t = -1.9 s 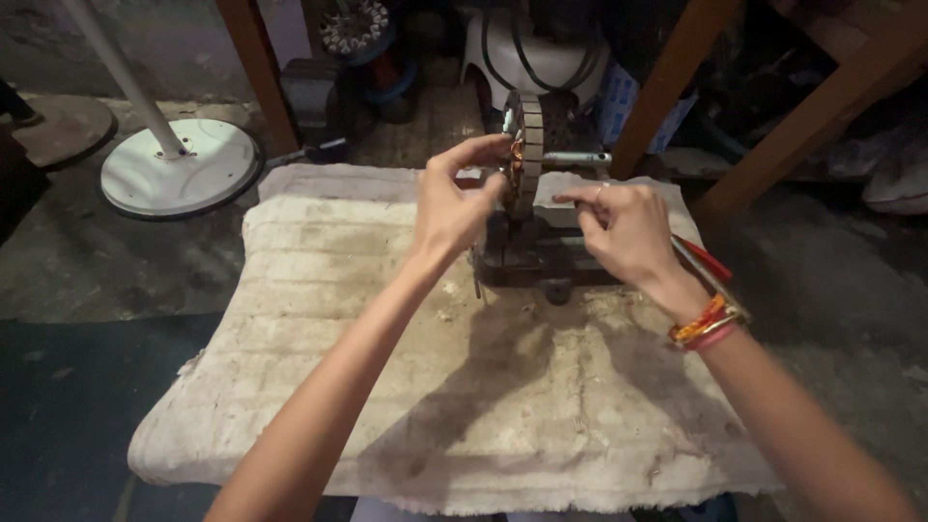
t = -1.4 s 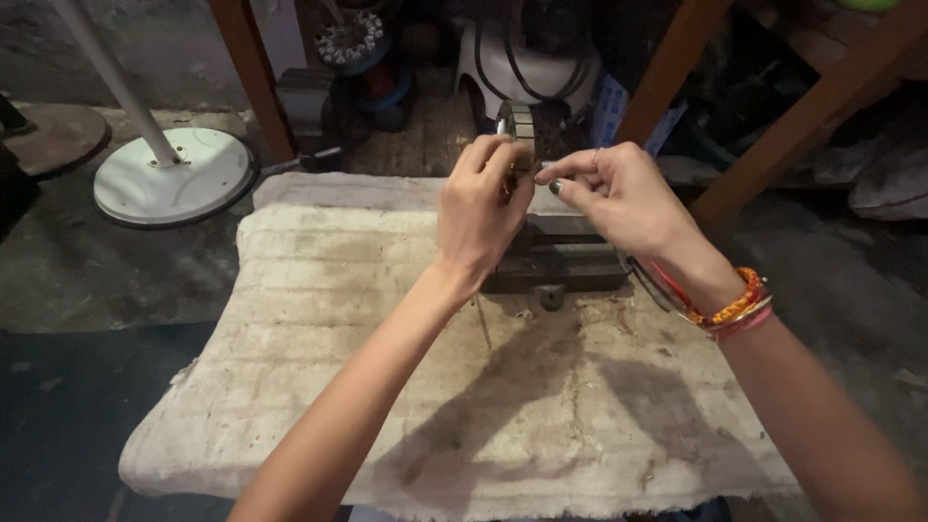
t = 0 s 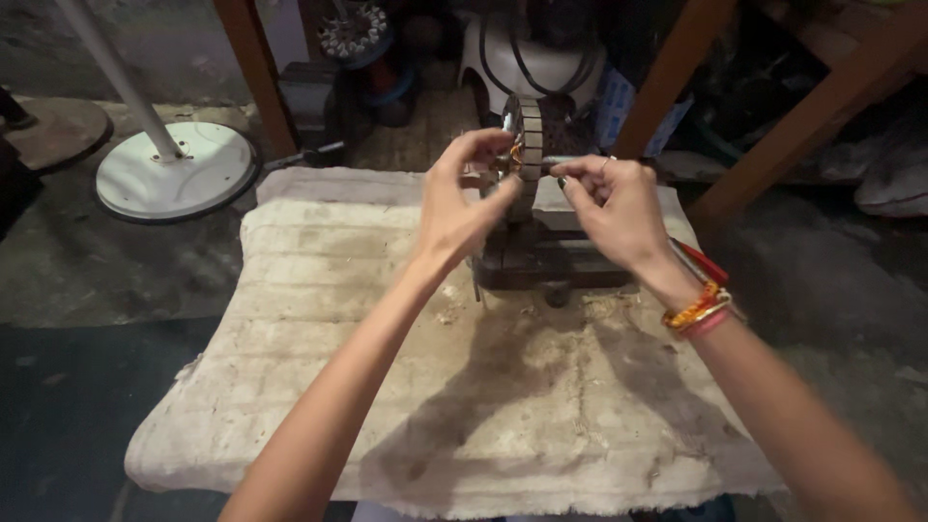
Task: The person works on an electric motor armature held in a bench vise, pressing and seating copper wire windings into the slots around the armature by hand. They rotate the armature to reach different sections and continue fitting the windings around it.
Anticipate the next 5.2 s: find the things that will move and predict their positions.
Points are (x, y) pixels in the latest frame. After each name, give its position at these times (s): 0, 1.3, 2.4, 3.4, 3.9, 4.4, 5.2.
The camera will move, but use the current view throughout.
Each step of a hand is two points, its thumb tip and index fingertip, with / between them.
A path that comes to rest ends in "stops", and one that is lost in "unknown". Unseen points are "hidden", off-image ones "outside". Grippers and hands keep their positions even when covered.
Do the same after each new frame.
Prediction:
thin copper winding wire: (548, 171) (547, 153) (537, 167) (548, 151) (544, 174) (520, 164) (546, 128)
left hand: (513, 182)/(506, 139) (535, 182)/(511, 133) (514, 160)/(506, 144) (499, 152)/(505, 143) (530, 195)/(513, 139) (526, 171)/(509, 135) (500, 144)/(495, 128)
right hand: (565, 180)/(552, 169) (573, 184)/(554, 149) (560, 172)/(545, 161) (562, 156)/(551, 151) (558, 180)/(551, 167) (534, 171)/(527, 164) (558, 135)/(552, 126)

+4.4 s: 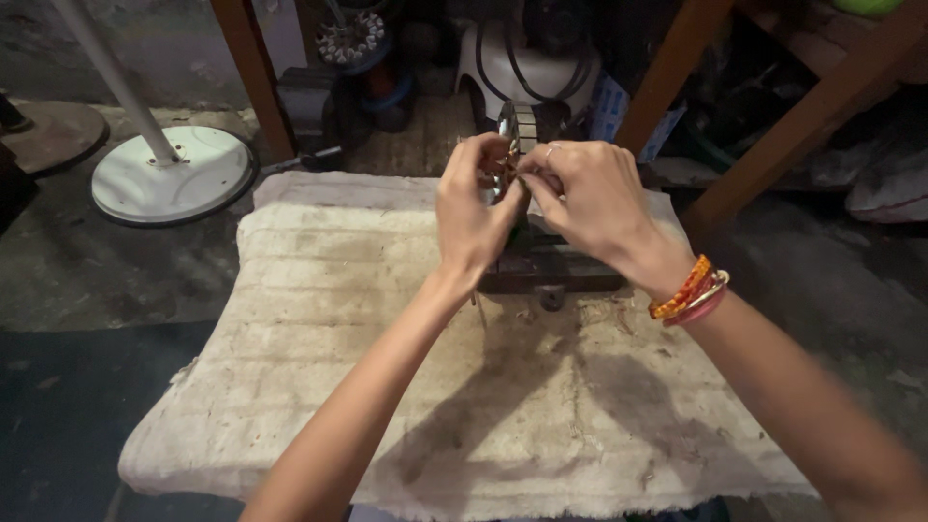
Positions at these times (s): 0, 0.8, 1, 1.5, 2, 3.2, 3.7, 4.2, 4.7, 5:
thin copper winding wire: (516, 170) (542, 133) (544, 137) (548, 166) (539, 175) (540, 152) (540, 153) (549, 138) (546, 157) (546, 177)
left hand: (522, 176)/(505, 141) (496, 149)/(492, 133) (495, 154)/(497, 143) (486, 170)/(493, 156) (523, 192)/(510, 138) (519, 171)/(512, 162) (513, 172)/(501, 171) (504, 153)/(503, 149) (502, 145)/(498, 135) (496, 172)/(499, 147)
right hand: (529, 176)/(523, 169) (554, 141)/(548, 132) (553, 142)/(547, 135) (563, 170)/(549, 164) (553, 181)/(548, 168) (558, 153)/(550, 147) (555, 159)/(545, 150) (562, 142)/(550, 133) (558, 168)/(543, 156) (559, 189)/(549, 174)

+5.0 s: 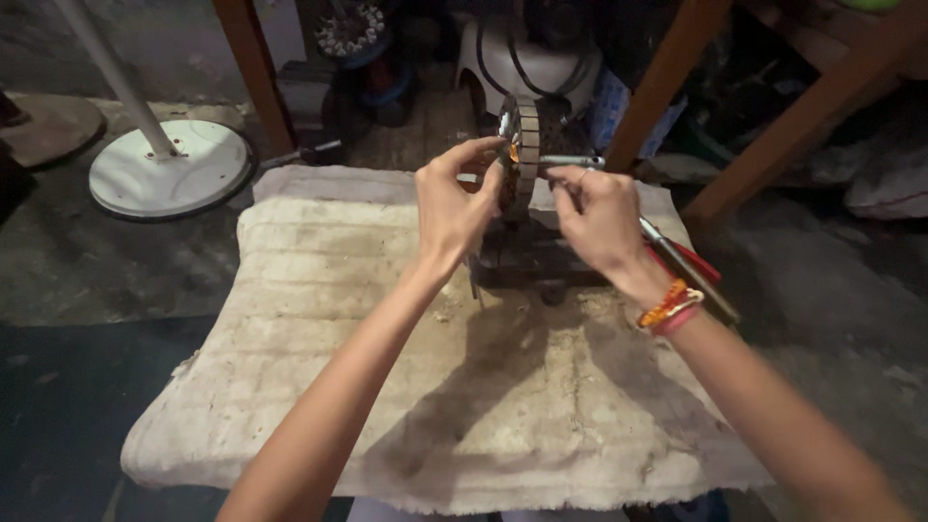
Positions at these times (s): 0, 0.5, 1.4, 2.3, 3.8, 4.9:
thin copper winding wire: (545, 173) (530, 166) (554, 131) (537, 163) (546, 153) (539, 169)
left hand: (495, 167)/(498, 142) (530, 180)/(513, 138) (506, 141)/(510, 135) (533, 181)/(513, 139) (505, 144)/(509, 139) (533, 184)/(513, 131)
right hand: (558, 184)/(548, 169) (539, 168)/(532, 156) (565, 138)/(560, 132) (545, 169)/(543, 163) (553, 158)/(548, 151) (548, 173)/(542, 163)

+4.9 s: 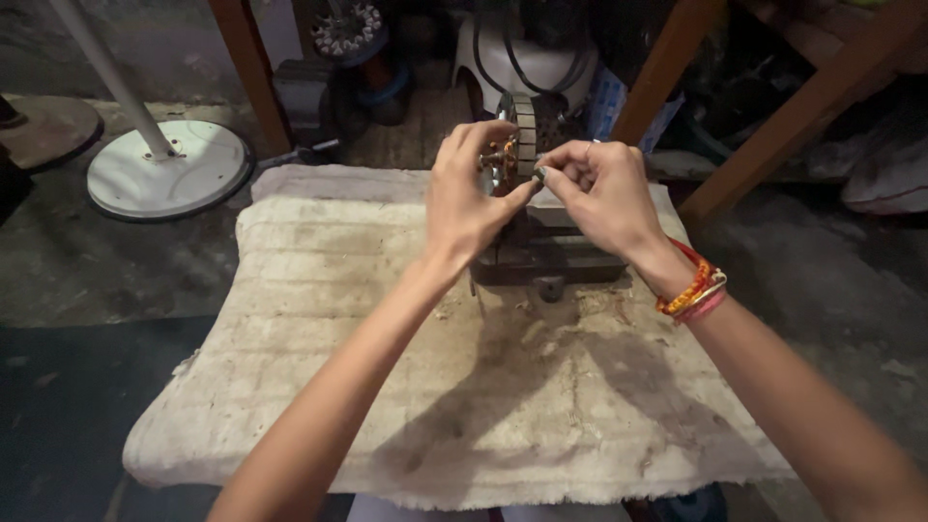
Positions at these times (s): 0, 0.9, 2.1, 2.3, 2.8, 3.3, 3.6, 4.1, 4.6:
thin copper winding wire: (536, 167) (523, 143) (541, 119) (548, 125) (544, 168) (534, 164) (501, 166) (541, 120) (565, 165)
left hand: (531, 182)/(511, 128) (516, 158)/(510, 147) (499, 140)/(499, 127) (493, 147)/(496, 134) (487, 177)/(491, 132) (529, 182)/(510, 131) (504, 172)/(499, 135) (491, 144)/(490, 136) (485, 164)/(488, 153)
right hand: (545, 170)/(540, 161) (539, 143)/(529, 139) (554, 124)/(549, 117) (559, 129)/(554, 123) (551, 180)/(544, 164) (541, 168)/(539, 159) (514, 174)/(507, 163) (557, 127)/(548, 115) (575, 183)/(569, 161)

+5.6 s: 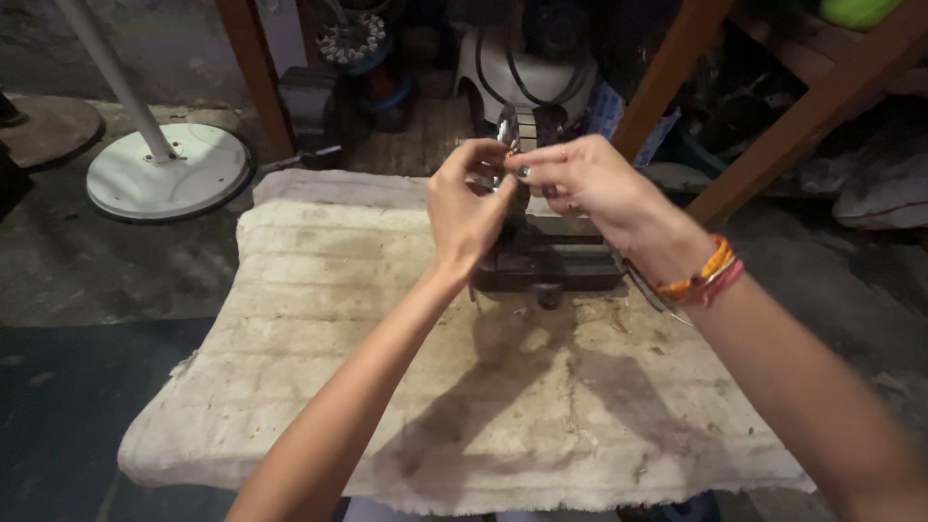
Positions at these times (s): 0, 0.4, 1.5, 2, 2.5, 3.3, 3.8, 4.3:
thin copper winding wire: (510, 164) (521, 127) (539, 175) (509, 154) (541, 136) (536, 185) (500, 172) (539, 125)
left hand: (511, 174)/(502, 147) (503, 156)/(499, 147) (503, 181)/(500, 152) (503, 160)/(502, 144) (500, 148)/(494, 143) (516, 186)/(508, 143) (505, 179)/(510, 151) (503, 144)/(500, 133)
right hand: (531, 173)/(506, 170) (542, 141)/(526, 127) (555, 180)/(544, 169) (520, 161)/(512, 153) (560, 143)/(545, 132) (549, 192)/(541, 179) (516, 181)/(507, 166) (550, 130)/(539, 121)

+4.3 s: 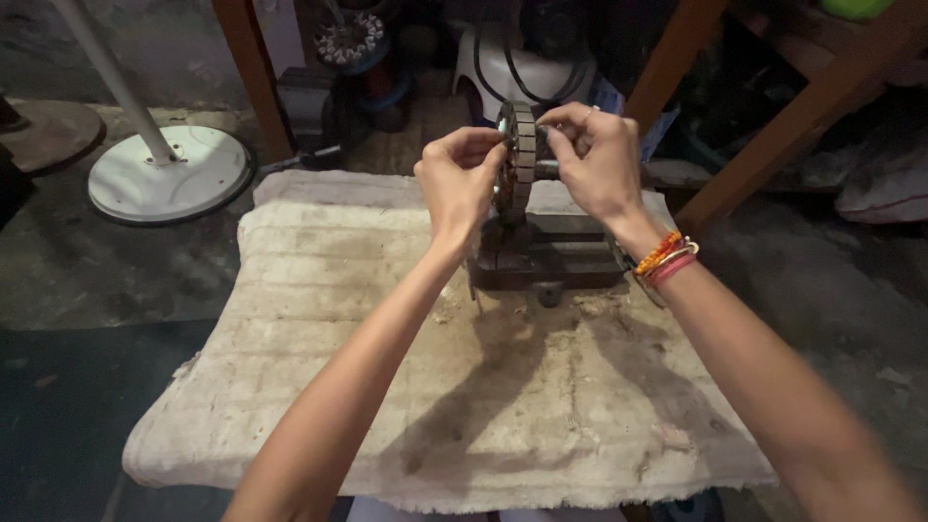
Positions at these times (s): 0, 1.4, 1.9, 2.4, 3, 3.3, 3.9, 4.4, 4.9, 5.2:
thin copper winding wire: (538, 123) (501, 176) (535, 123) (545, 139) (540, 175) (524, 168) (526, 166) (517, 157) (542, 148) (544, 177)
left hand: (502, 143)/(500, 131) (508, 180)/(505, 137) (485, 162)/(490, 150) (497, 156)/(501, 142) (499, 185)/(504, 150) (518, 176)/(503, 144) (522, 171)/(507, 152) (499, 160)/(496, 144) (495, 144)/(495, 140) (492, 168)/(499, 149)
right hand: (549, 127)/(538, 119) (511, 183)/(508, 175) (546, 128)/(540, 118) (568, 148)/(552, 142) (555, 183)/(545, 170) (531, 172)/(526, 163) (542, 169)/(531, 161) (540, 158)/(528, 150) (562, 156)/(549, 144) (565, 184)/(548, 174)

